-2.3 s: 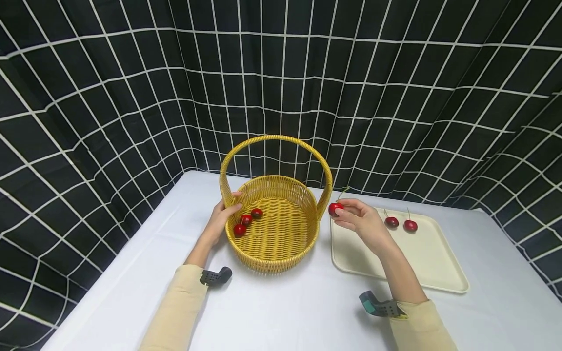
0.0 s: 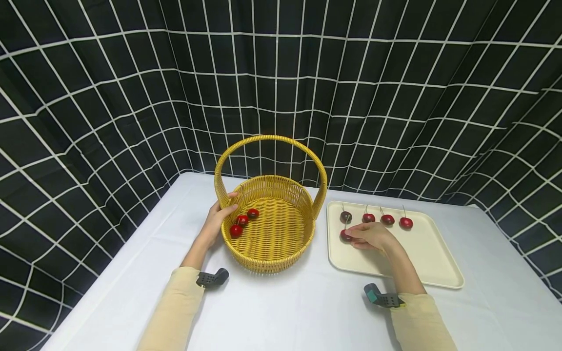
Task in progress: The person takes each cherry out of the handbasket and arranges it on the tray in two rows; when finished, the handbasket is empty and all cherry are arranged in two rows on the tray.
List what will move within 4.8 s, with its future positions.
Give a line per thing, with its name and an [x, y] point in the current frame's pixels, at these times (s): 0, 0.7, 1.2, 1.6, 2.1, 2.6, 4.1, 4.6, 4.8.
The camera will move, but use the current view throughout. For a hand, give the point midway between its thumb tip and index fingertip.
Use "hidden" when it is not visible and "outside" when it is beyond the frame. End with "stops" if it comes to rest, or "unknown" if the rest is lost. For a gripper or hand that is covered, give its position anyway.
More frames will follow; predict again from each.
right hand: [353, 233] [355, 232] [363, 223] [376, 206] [377, 199] [369, 199] [287, 205] [278, 200] [277, 198]

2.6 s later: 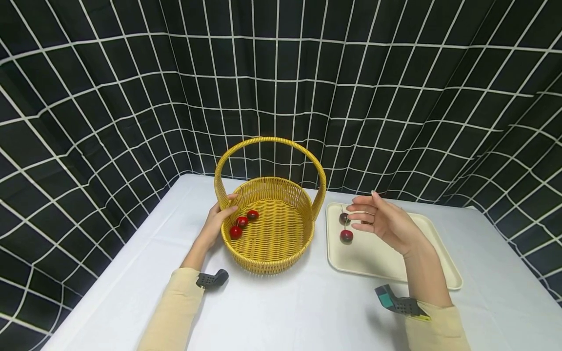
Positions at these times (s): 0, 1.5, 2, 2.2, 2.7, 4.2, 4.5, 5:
red cherry: [252, 215] [252, 215] [252, 215] [252, 215] [252, 215] [252, 215] [249, 223] [250, 233]
right hand: [368, 200] [286, 206] [278, 201] [277, 199] [273, 201] [257, 201] [253, 204] [254, 209]

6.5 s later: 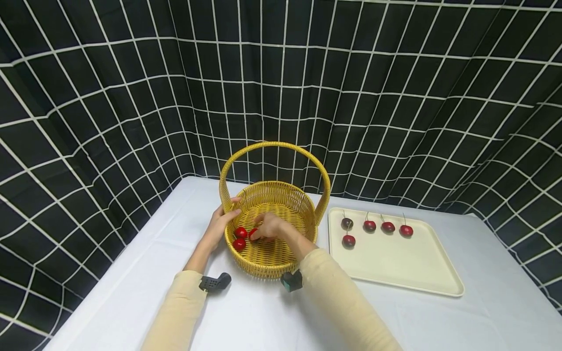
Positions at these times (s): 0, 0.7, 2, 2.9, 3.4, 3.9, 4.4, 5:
red cherry: [254, 234] [261, 224] [258, 221] [270, 216] [284, 222] [297, 234] [323, 242] [360, 243]
right hand: [258, 231] [262, 224] [260, 221] [273, 215] [288, 220] [300, 232] [326, 241] [366, 240]

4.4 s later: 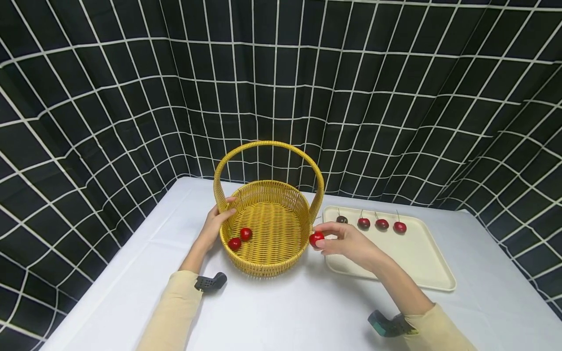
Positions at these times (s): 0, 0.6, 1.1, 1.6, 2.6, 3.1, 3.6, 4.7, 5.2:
red cherry: [317, 240] [354, 240] [364, 240] stops
right hand: [320, 239] [360, 237] [369, 239] [371, 239] [373, 238] [373, 239] [375, 236] [388, 228] [369, 230]

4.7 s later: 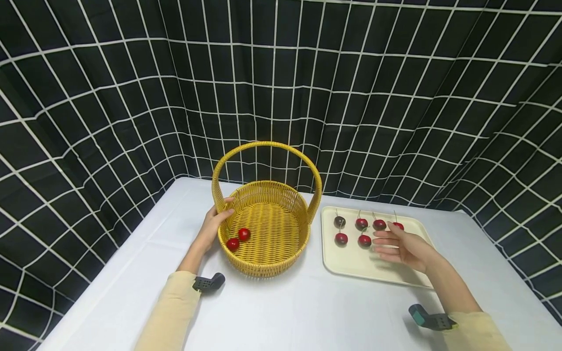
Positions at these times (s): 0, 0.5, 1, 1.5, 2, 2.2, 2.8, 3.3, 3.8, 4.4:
right hand: [386, 228] [366, 230] [344, 230] [321, 221] [300, 217] [294, 216] [275, 218] [258, 223] [246, 229] [240, 234]

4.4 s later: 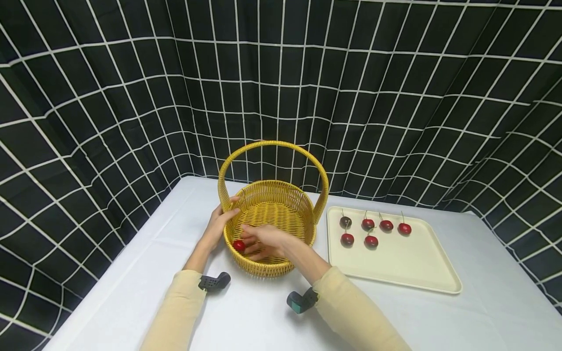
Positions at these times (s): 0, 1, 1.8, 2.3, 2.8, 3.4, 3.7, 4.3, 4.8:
red cherry: [239, 246] [243, 247] [260, 237] [278, 227] [292, 228] [314, 230] [330, 233] [354, 237] [371, 240]
right hand: [246, 233] [244, 251] [263, 234] [283, 225] [297, 224] [318, 227] [335, 230] [361, 234] [379, 237]

